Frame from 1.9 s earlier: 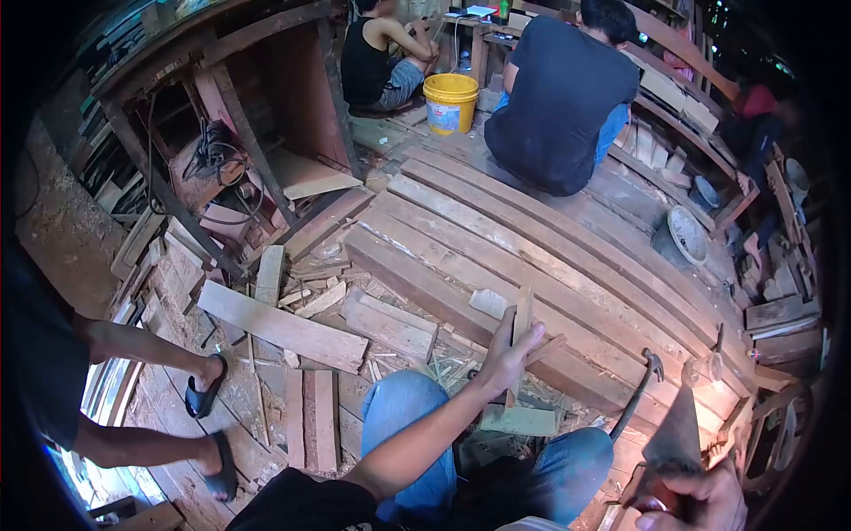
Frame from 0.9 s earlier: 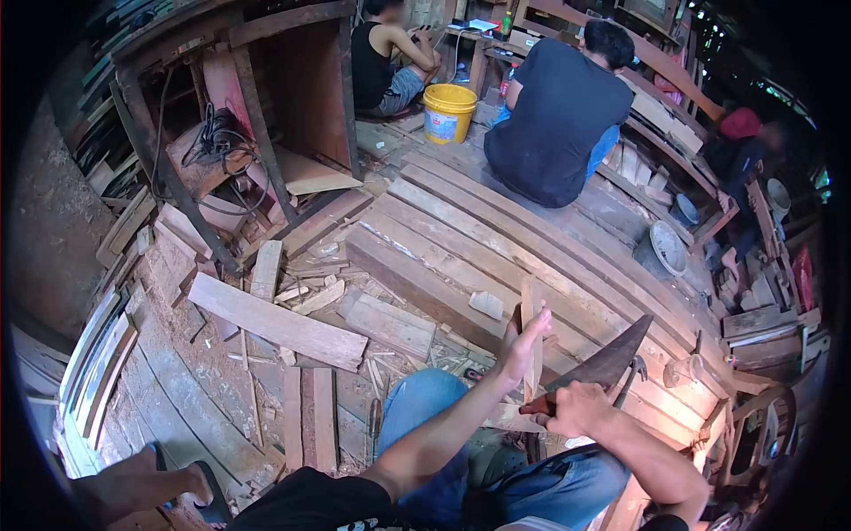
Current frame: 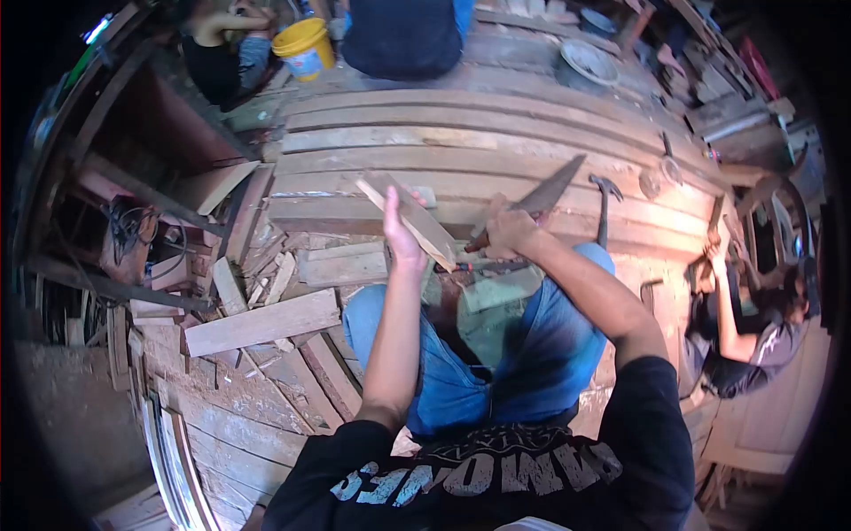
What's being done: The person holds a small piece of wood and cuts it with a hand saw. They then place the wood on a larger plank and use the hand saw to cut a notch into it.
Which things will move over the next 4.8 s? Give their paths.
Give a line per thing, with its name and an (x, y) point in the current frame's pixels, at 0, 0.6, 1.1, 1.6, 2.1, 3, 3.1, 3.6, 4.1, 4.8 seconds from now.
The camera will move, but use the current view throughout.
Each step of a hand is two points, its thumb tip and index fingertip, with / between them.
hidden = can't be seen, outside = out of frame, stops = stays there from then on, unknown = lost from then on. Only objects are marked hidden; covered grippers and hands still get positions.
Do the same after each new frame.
hand saw with red handle: (535, 204) (560, 223) (582, 216) (612, 234) (609, 242) (591, 236) (584, 237) (574, 232) (570, 235) (566, 246)
small flat wooden board: (410, 222) (390, 227) (382, 245) (440, 234) (548, 207) (526, 215) (526, 214) (522, 211) stops
left hand: (385, 189)/(409, 186) (359, 203)/(382, 184) (349, 244)/(378, 197) (418, 223)/(432, 184) (565, 225)/(519, 175) (536, 214)/(533, 205) stops
right hand: (491, 251)/(501, 232) (553, 289)/(547, 280) (603, 273)/(596, 263) (631, 294)/(652, 288) (639, 299)/(631, 291) (591, 297)/(599, 302) (584, 298)/(593, 304) (571, 292)/(580, 296) (568, 295)/(577, 298) (564, 304)/(572, 304)

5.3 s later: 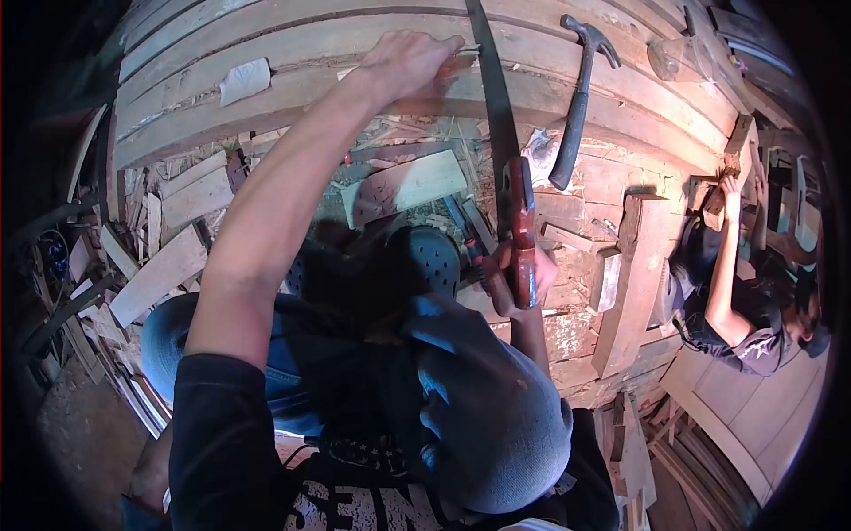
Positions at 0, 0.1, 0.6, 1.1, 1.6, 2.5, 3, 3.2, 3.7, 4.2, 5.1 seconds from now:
hand saw with red handle: (505, 143) (504, 142) (504, 158) (506, 157) (530, 122) (504, 156) (502, 99) (493, 105) (520, 171) (495, 93) (518, 177)
left hand: (440, 77)/(450, 47) (439, 75)/(450, 44) (435, 68)/(448, 45) (438, 68)/(452, 42) (443, 67)/(446, 51) (437, 64)/(444, 46) stops
right hand: (487, 266)/(502, 269) (486, 265)/(500, 267) (486, 288)/(500, 289) (487, 295)/(501, 294) (504, 255)/(518, 263) (490, 294)/(500, 299) (491, 218)/(505, 220) (484, 222)/(497, 220) (492, 318)/(501, 314) (492, 213)/(504, 214) (406, 385)/(403, 365)

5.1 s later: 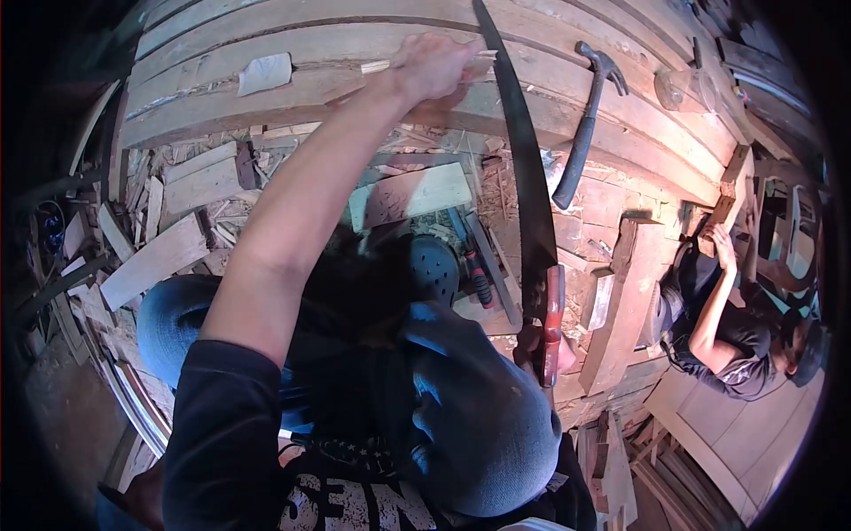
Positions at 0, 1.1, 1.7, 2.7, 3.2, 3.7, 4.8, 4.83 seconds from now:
hand saw with red handle: (532, 192) (512, 106) (516, 157) (517, 161) (511, 114) (519, 154) (515, 111) (516, 111)
left hand: (461, 73)/(468, 54) (463, 81)/(469, 52) (458, 70)/(467, 53) (458, 64)/(466, 58) (449, 75)/(460, 64) (452, 73)/(466, 61) (469, 84)/(456, 70) (468, 86)/(453, 74)
right hand: (412, 385)/(411, 364) (499, 215)/(512, 216) (498, 274)/(510, 275) (510, 259)/(520, 265) (501, 231)/(511, 233) (508, 266)/(518, 268) (503, 225)/(515, 225) (503, 226)/(514, 226)

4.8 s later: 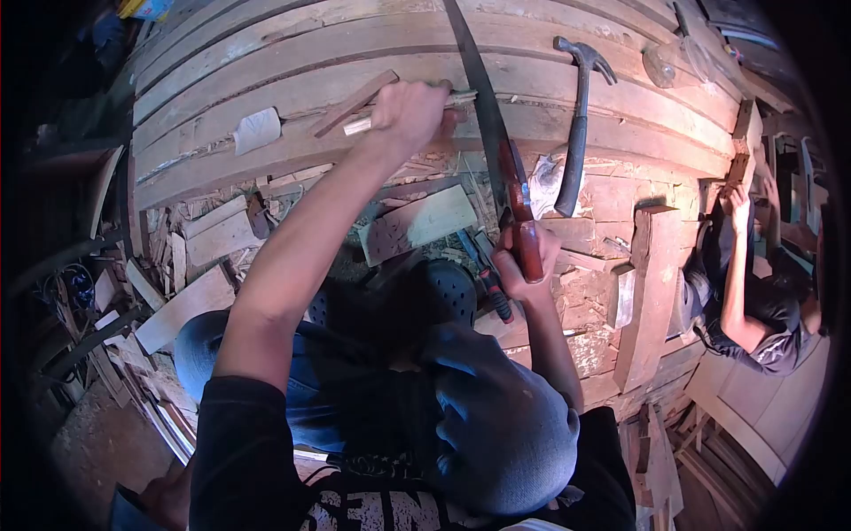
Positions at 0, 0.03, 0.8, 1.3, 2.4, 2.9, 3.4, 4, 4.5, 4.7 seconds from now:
hand saw with red handle: (493, 133) (494, 133) (497, 168) (490, 150) (488, 158) (485, 148) (493, 187) (483, 142) (485, 171) (486, 185)
small flat wooden board: (411, 114) (411, 112) (406, 94) (406, 98) (407, 93) (407, 96) (407, 92) stops
left hand: (447, 111)/(432, 99) (447, 113)/(430, 103) (431, 94)/(429, 93) (432, 102)/(426, 93) (431, 98)/(428, 91) (433, 100)/(428, 94) (430, 105)/(424, 94) (430, 90)/(424, 85) (433, 103)/(426, 87) (437, 98)/(425, 82)
right hand: (499, 251)/(510, 249) (498, 252)/(509, 250) (491, 271)/(503, 270) (487, 272)/(496, 272) (478, 257)/(490, 260) (478, 260)/(482, 257) (482, 293)/(495, 299) (468, 260)/(483, 266) (476, 278)/(487, 283) (466, 297)/(480, 301)

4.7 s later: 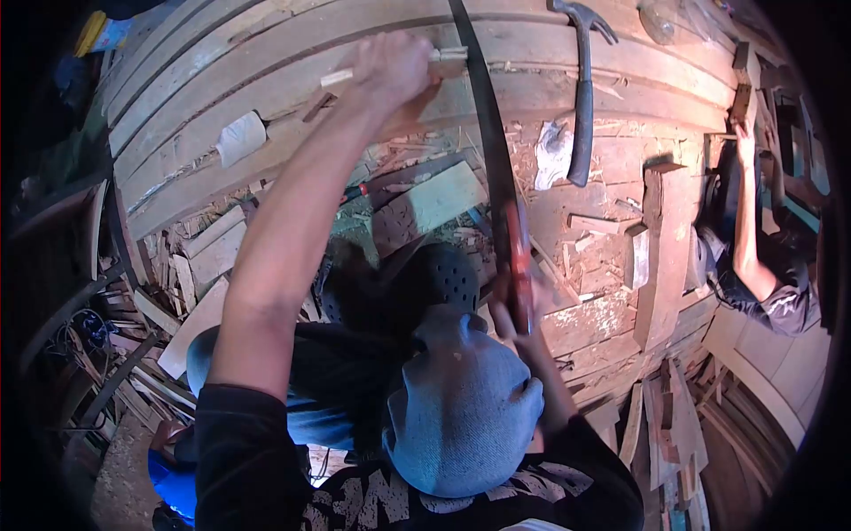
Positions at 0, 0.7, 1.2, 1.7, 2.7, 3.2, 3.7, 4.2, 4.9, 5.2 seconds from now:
hand saw with red handle: (499, 166) (496, 126) (490, 117) (496, 152) (496, 137) (480, 92) (501, 123) (501, 173) (507, 185) (509, 197)
small flat wooden board: (395, 69) (399, 75) (396, 75) (399, 75) (397, 78) (394, 74) (402, 79) (406, 110) stops
left hand: (432, 76)/(416, 61) (427, 73)/(417, 70) (420, 65)/(418, 69) (429, 75)/(419, 66) (431, 74)/(418, 71) (429, 75)/(419, 70) (441, 84)/(421, 73) (445, 112)/(427, 101) stops
right hand: (490, 287)/(505, 289) (497, 262)/(509, 273) (486, 262)/(499, 269) (498, 285)/(511, 295) (491, 267)/(506, 275) (482, 229)/(499, 239) (497, 257)/(514, 265) (497, 296)/(509, 297) (506, 302)/(520, 311) (508, 306)/(519, 314)

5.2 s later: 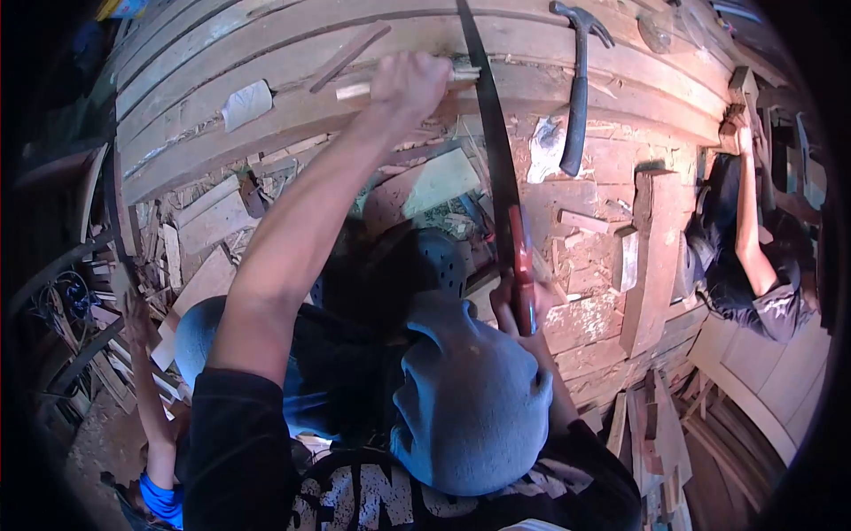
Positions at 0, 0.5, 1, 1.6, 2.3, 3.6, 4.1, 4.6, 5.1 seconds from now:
hand saw with red handle: (501, 170) (495, 131) (499, 161) (491, 131) (503, 165) (492, 128) (498, 152) (490, 118) (493, 145)
left hand: (444, 91)/(431, 78) (440, 87)/(435, 78) (445, 88)/(434, 77) (441, 88)/(433, 76) (441, 82)/(429, 72) (444, 84)/(443, 71) (439, 77)/(443, 71) (441, 78)/(441, 66) (433, 75)/(437, 61)
right hand: (497, 279)/(508, 288) (488, 245)/(499, 254) (493, 263)/(504, 272) (481, 244)/(493, 254) (493, 275)/(505, 280) (485, 246)/(498, 252) (488, 259)/(502, 269) (475, 226)/(486, 224) (482, 257)/(492, 263)

